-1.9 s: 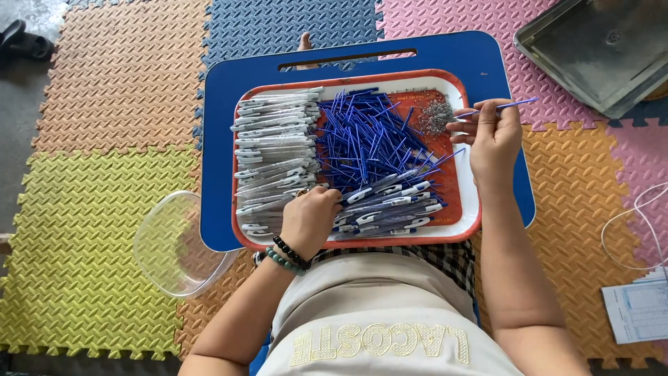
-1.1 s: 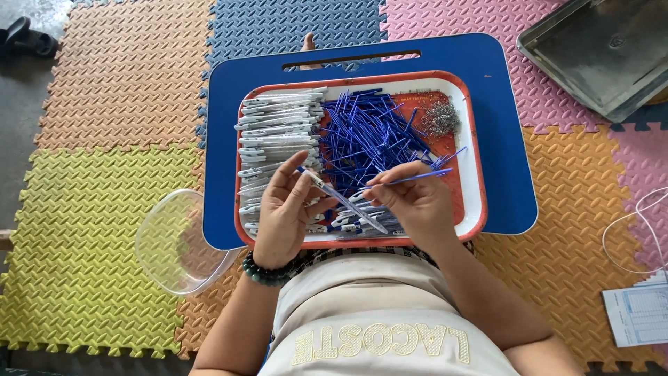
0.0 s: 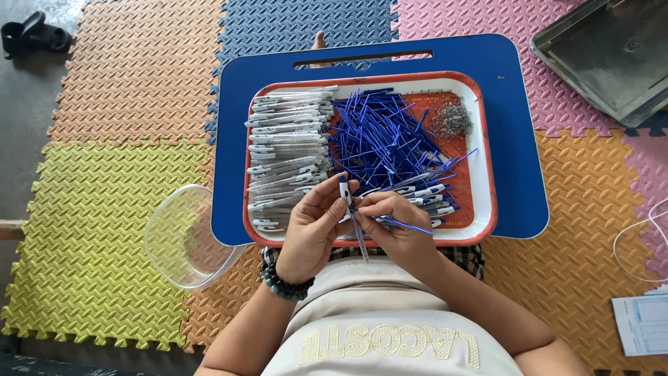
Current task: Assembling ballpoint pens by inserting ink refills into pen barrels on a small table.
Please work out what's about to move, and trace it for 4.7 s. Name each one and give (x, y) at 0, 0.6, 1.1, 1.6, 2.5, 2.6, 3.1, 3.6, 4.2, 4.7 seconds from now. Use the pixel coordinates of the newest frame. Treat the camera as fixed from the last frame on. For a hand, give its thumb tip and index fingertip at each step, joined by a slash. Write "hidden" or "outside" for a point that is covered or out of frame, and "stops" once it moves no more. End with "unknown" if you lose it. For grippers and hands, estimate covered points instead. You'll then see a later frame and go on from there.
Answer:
thin blue ink refill: (397, 222) (388, 226) hidden hidden hidden hidden hidden hidden (460, 93) (478, 92)
clear pen with white clip: (354, 217) (351, 219) (349, 231) (347, 248) (332, 246) (328, 248) (302, 245) (293, 215) (284, 165) hidden
left hand: (341, 201)/(342, 173) (337, 197)/(337, 175) (341, 204)/(345, 185) (351, 218)/(358, 207) (329, 214)/(342, 202) (327, 215)/(340, 203) (295, 212)/(303, 195) (267, 192)/(265, 172) (260, 151)/(257, 154) (287, 160)/(289, 156)
right hand: (358, 217)/(359, 214) (352, 213)/(350, 207) (363, 178)/(358, 175) (387, 149)/(376, 154) (355, 192)/(342, 193) (358, 187)/(342, 191) (382, 185)/(378, 179) (374, 185)/(375, 177) (451, 116)/(459, 112) (464, 100)/(468, 105)

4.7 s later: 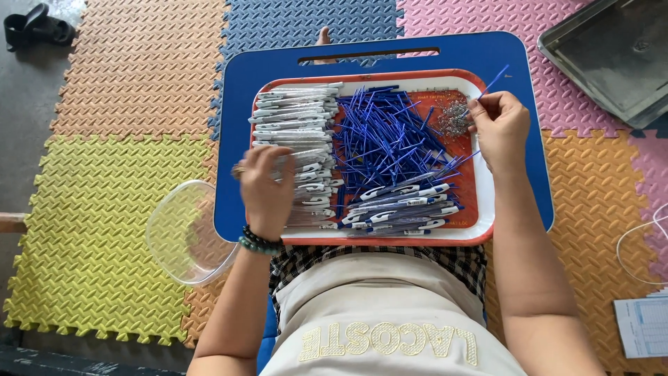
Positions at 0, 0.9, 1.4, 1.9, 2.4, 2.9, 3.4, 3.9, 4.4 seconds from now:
thin blue ink refill: (486, 90) (512, 93) (474, 113) (444, 160) (409, 211) (405, 215) (421, 190) (409, 171) (405, 203)
clear pen with white clip: hidden hidden (357, 189) (355, 202) (361, 212) stops
left hand: (290, 157)/(292, 153) (390, 206)/(389, 200) (353, 193)/(357, 175) (352, 197)/(359, 177) (357, 209)/(362, 181) (356, 216)/(360, 188) (357, 210)/(363, 184) (354, 212)/(358, 182) (356, 214)/(356, 180)
right hand: (472, 98)/(476, 104) (495, 93)/(494, 96) (460, 129)/(458, 126) (412, 168)/(424, 163) (370, 208)/(380, 203) (367, 208)/(378, 208) (385, 183)/(391, 171) (381, 182)/(386, 173) (364, 210)/(370, 204)

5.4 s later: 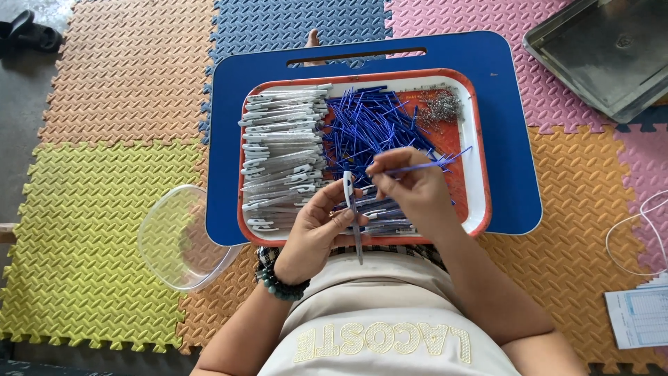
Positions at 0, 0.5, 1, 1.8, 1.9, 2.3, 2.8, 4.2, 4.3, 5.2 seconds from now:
thin blue ink refill: (411, 168) (416, 137) (378, 181) (395, 177) (399, 174) (340, 257) (346, 249) (454, 122) (484, 120) (399, 210)
clear pen with white clip: (354, 217) (351, 237) (338, 229) (305, 232) (293, 225) (268, 175) (286, 161) hidden hidden hidden
left hand: (349, 212)/(349, 180) (350, 234)/(358, 204) (333, 213)/(341, 187) (308, 211)/(323, 191) (287, 203)/(295, 179) (241, 188)/(235, 172) (277, 174)/(287, 161) (385, 203)/(394, 197) (389, 196)/(397, 189) (354, 212)/(355, 183)
right hand: (373, 176)/(376, 163) (383, 136)/(380, 142) (358, 171)/(351, 190) (370, 170)/(360, 174) (372, 174)/(365, 172) (339, 233)/(343, 238) (337, 234)/(345, 235) (430, 128)/(434, 134) (457, 124)/(445, 135) (364, 204)/(371, 200)

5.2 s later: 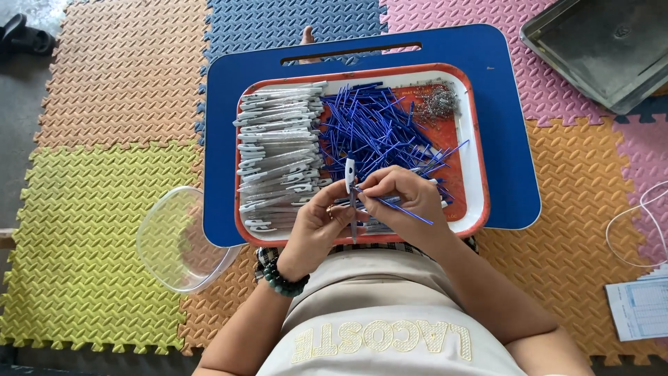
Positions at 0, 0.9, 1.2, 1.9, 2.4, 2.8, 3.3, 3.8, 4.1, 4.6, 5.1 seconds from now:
thin blue ink refill: (396, 207) (380, 221) (407, 172) (428, 118) (423, 109) (379, 159) (368, 188) (385, 171) (458, 103) (466, 125) (437, 178)
clear pen with white clip: (352, 201) (351, 201) (350, 205) (340, 231) (330, 232) (326, 223) (308, 206) (241, 166) (278, 146) hidden hidden
left hand: (351, 210)/(352, 180) (351, 211)/(343, 179) (349, 211)/(347, 182) (338, 238)/(345, 211) (331, 235)/(336, 203) (323, 211)/(330, 186) (305, 193)/(318, 192) (255, 171)/(255, 169) (267, 152)/(265, 142) (293, 156)/(297, 146) (343, 186)/(346, 173)
right hand: (360, 201)/(368, 197) (354, 201)/(359, 205) (366, 172)/(371, 166) (404, 105)/(395, 111) (391, 103)/(388, 111) (358, 147)/(343, 163) (346, 187)/(340, 195) (361, 174)/(356, 189) (435, 101)/(435, 104) (445, 134)/(441, 110) (417, 176)/(416, 170)

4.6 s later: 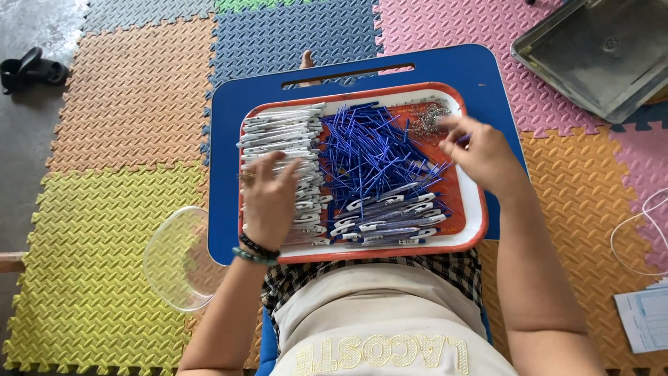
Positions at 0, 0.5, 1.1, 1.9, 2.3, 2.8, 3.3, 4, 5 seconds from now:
thin blue ink refill: (462, 139) (437, 191) (406, 229) (393, 228) (399, 232) (397, 233) (387, 242) (401, 163) hidden
clear pen with white clip: hidden hidden (341, 212) (352, 232) (351, 234) (352, 233) (348, 230) (348, 243) (335, 235)
left hand: (296, 171)/(300, 161) (344, 199)/(347, 186) (330, 202)/(336, 188) (346, 229)/(351, 204) (346, 231)/(351, 206) (348, 229)/(350, 203) (343, 224)/(345, 198) (346, 236)/(353, 213) (331, 218)/(344, 204)
right hand: (443, 148)/(438, 125) (417, 189)/(415, 183) (388, 225)/(382, 215) (359, 228)/(361, 222) (360, 229)/(368, 227) (358, 229)/(364, 226) (353, 226)/(354, 226) (371, 155)/(363, 164) (358, 194)/(341, 205)

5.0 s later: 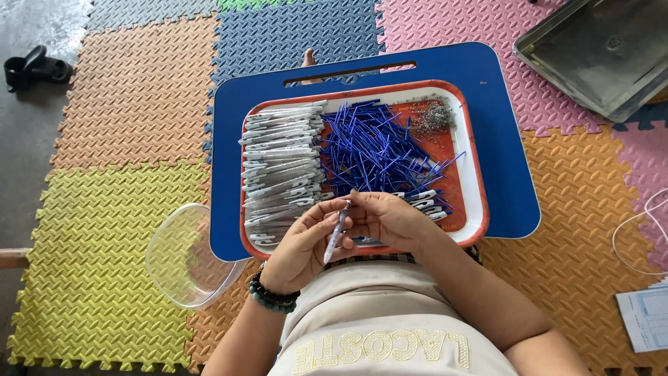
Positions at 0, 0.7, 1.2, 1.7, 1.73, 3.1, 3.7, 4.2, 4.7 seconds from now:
thin blue ink refill: hidden (360, 193) (430, 145) (470, 104) (469, 103) (401, 173) (387, 197) (386, 214) (377, 245)
clear pen with white clip: (336, 233) (313, 251) (260, 212) (283, 184) (283, 184) hidden hidden hidden hidden
clear pen with white clip: hidden hidden hidden hidden hidden (351, 217) (352, 232) stops
left hand: (332, 216)/(344, 202) (320, 226)/(330, 218) (247, 204)/(209, 183) (268, 180)/(257, 173) (268, 180)/(258, 174) (351, 221)/(356, 195) (347, 230)/(351, 202) stops
right hand: (358, 192)/(342, 203) (369, 184)/(355, 186) (448, 136)/(434, 135) (480, 94)/(469, 97) (478, 93)/(467, 97) (386, 181)/(372, 173) (362, 216)/(362, 206) (356, 224)/(360, 217) (351, 232)/(350, 229)

